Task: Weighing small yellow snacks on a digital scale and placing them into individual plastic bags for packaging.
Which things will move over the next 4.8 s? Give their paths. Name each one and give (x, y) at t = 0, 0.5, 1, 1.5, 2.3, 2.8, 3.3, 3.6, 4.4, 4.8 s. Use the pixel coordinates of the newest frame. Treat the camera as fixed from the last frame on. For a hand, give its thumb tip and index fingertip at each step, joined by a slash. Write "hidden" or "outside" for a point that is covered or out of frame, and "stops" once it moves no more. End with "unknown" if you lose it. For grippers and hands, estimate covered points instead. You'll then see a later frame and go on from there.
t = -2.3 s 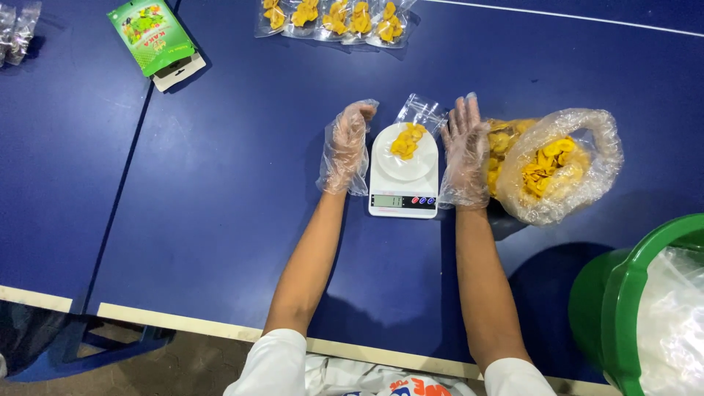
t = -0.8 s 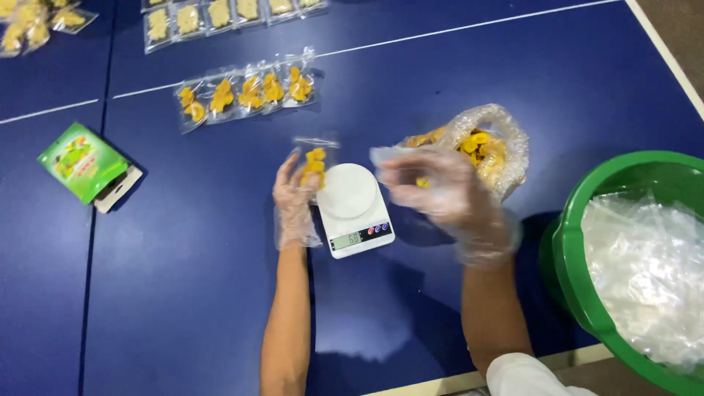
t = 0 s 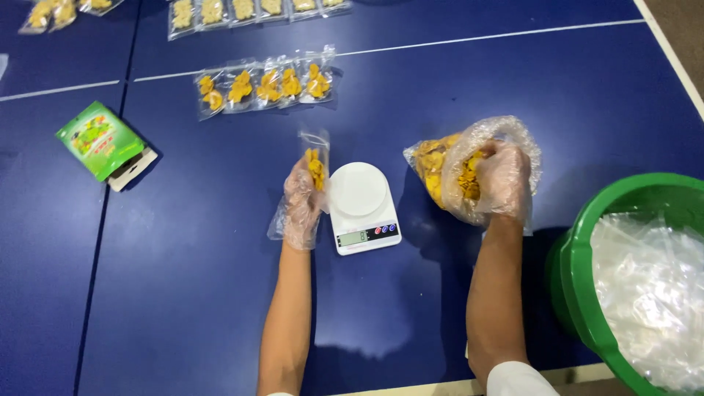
small clear pouch of yellow chips: (316, 164) (315, 173) (314, 173) (314, 172) (331, 215) (339, 216) (333, 210) (280, 178) (312, 177) (327, 194)
round yellow chip: hidden hidden hidden hidden (463, 166) (363, 208) hidden hidden hidden hidden
left hand: (309, 169)/(310, 154) (307, 180)/(311, 164) (306, 178)/(312, 165) (307, 176)/(313, 164) (315, 217)/(335, 207) (326, 218)/(345, 199) (313, 210)/(332, 194) (273, 204)/(297, 170) (302, 186)/(325, 174) (317, 197)/(330, 185)
right hand: (486, 159)/(476, 153) (474, 164)/(473, 160) (468, 166)/(465, 163) (469, 165)/(463, 165) (470, 161)/(468, 165) (358, 197)/(373, 206) (362, 183)/(375, 195) (463, 147)/(460, 158) (469, 169)/(464, 163) (483, 169)/(484, 160)

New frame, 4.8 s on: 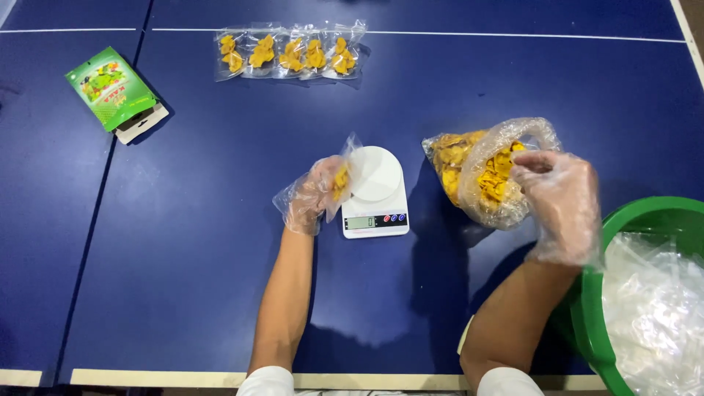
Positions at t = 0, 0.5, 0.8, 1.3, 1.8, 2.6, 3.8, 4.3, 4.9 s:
small clear pouch of yellow chips: (343, 174) (358, 192) (358, 192) (361, 191) (362, 189) (369, 153) stops
small yellow chip: hidden (404, 183) (379, 186) (377, 186) (371, 194) (383, 149) hidden hidden hidden
left hand: (333, 176)/(348, 165) (345, 192)/(358, 178) (353, 194)/(364, 179) (353, 194)/(366, 178) (361, 187)/(369, 171) (369, 168)/(356, 138) (311, 160)/(321, 116) (312, 170)/(311, 114) (324, 169)/(322, 114)
right hand: (510, 170)/(513, 161) (405, 182)/(412, 175) (387, 185)/(392, 176) (379, 181)/(384, 173) (382, 173)/(392, 175) (392, 151)/(391, 155) (436, 145)/(413, 115) (439, 152)/(418, 112) (437, 145)/(420, 111)

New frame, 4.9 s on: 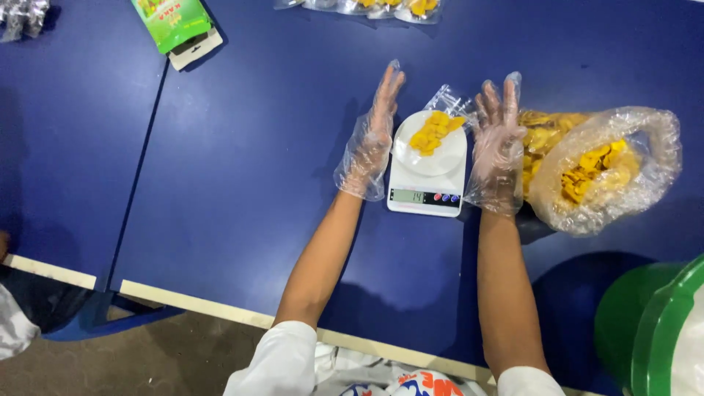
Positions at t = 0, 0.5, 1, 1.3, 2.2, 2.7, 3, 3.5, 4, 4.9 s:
small clear pouch of yellow chips: (437, 128) (443, 125) (446, 126) (444, 151) (442, 154) (442, 154) (442, 153) (439, 127) (466, 100) (466, 66)
left hand: (386, 135)/(392, 67) (439, 132)/(430, 86) (437, 141)/(435, 103) (437, 143)/(426, 138) (437, 133)/(424, 131) (436, 133)/(426, 131) (436, 132)/(426, 132) (422, 112)/(418, 116) (429, 104)/(425, 101) (416, 101)/(420, 101)
right hand: (526, 128)/(511, 79) (467, 107)/(501, 84) (468, 115)/(473, 115) (459, 114)/(469, 110) (460, 124)/(465, 132) (457, 119)/(469, 129) (453, 118)/(463, 131) (459, 123)/(459, 123) (474, 104)/(471, 124) (475, 67)/(475, 78)

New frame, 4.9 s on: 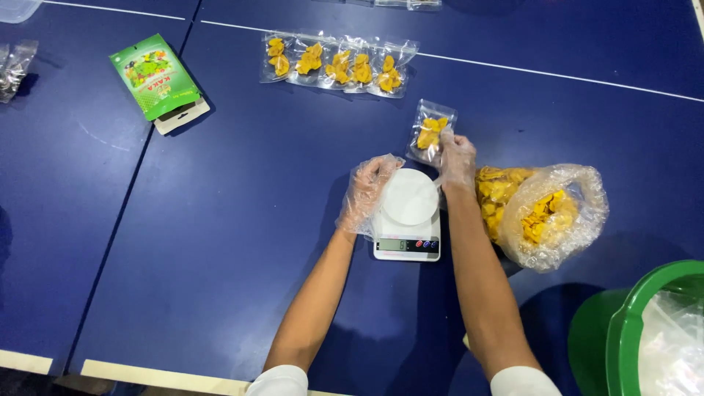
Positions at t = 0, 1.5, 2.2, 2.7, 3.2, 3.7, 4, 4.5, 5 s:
small clear pouch of yellow chips: (431, 132) (422, 71) stops
left hand: (397, 162)/(399, 162) (390, 164)/(399, 161) (391, 160)/(401, 167) (400, 164)/(401, 161) (398, 169)/(402, 171) (400, 168)/(403, 172) (400, 168)/(403, 172) (402, 166)/(405, 170) (425, 172)/(424, 171)
right hand: (439, 133)/(439, 141) (443, 78)/(449, 70) (451, 110)/(453, 98) (445, 171)/(453, 151) (470, 217)/(468, 190) (590, 189)/(581, 186) (548, 202)/(542, 200) (519, 206)/(520, 202) (539, 281)/(546, 276)

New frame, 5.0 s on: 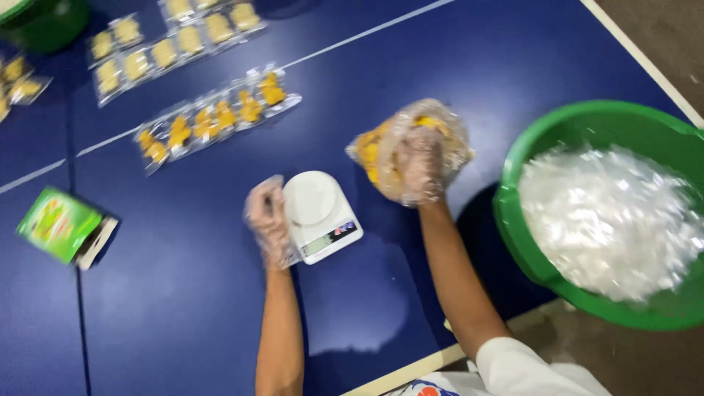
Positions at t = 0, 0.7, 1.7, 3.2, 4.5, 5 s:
small empty clear pouch: hidden hidden (530, 160) (354, 240) (328, 238) (335, 247)
left hand: (278, 187)/(280, 185) (591, 241)/(625, 208) (568, 188)/(549, 139) (330, 228)/(301, 205) (324, 231)/(309, 206) (339, 254)/(326, 220)
right hand: (456, 210)/(461, 202) (525, 254)/(542, 248) (439, 158)/(465, 142) (410, 152)/(413, 147) (311, 221)/(325, 232) (329, 228)/(333, 231)

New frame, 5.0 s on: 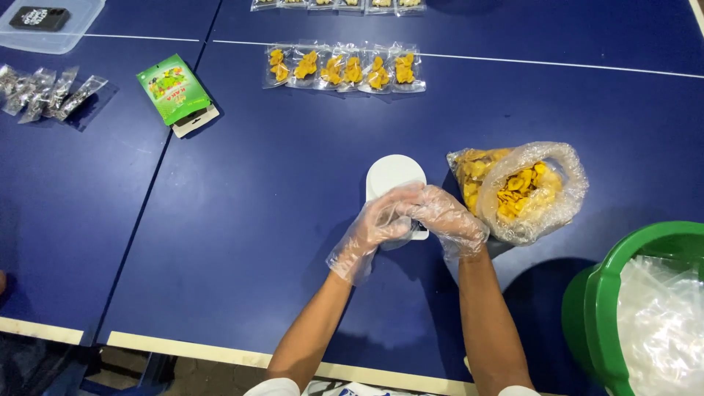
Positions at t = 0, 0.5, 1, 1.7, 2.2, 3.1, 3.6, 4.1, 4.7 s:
small empty clear pouch: (404, 223) (386, 196) (357, 209) (360, 231) (367, 225) (416, 231) (422, 232) stops
left hand: (415, 228)/(417, 194) (377, 198)/(369, 189) (403, 214)/(401, 198) (381, 236)/(377, 237) (406, 229)/(399, 219) (436, 238)/(428, 218) (442, 245)/(436, 222) stops
right hand: (401, 205)/(402, 210) (407, 195)/(403, 193) (392, 235)/(383, 224) (392, 238)/(378, 231) (398, 236)/(383, 223) (501, 205)/(496, 207) (506, 175)/(514, 175) (521, 189)/(522, 194) (512, 178)/(516, 173)

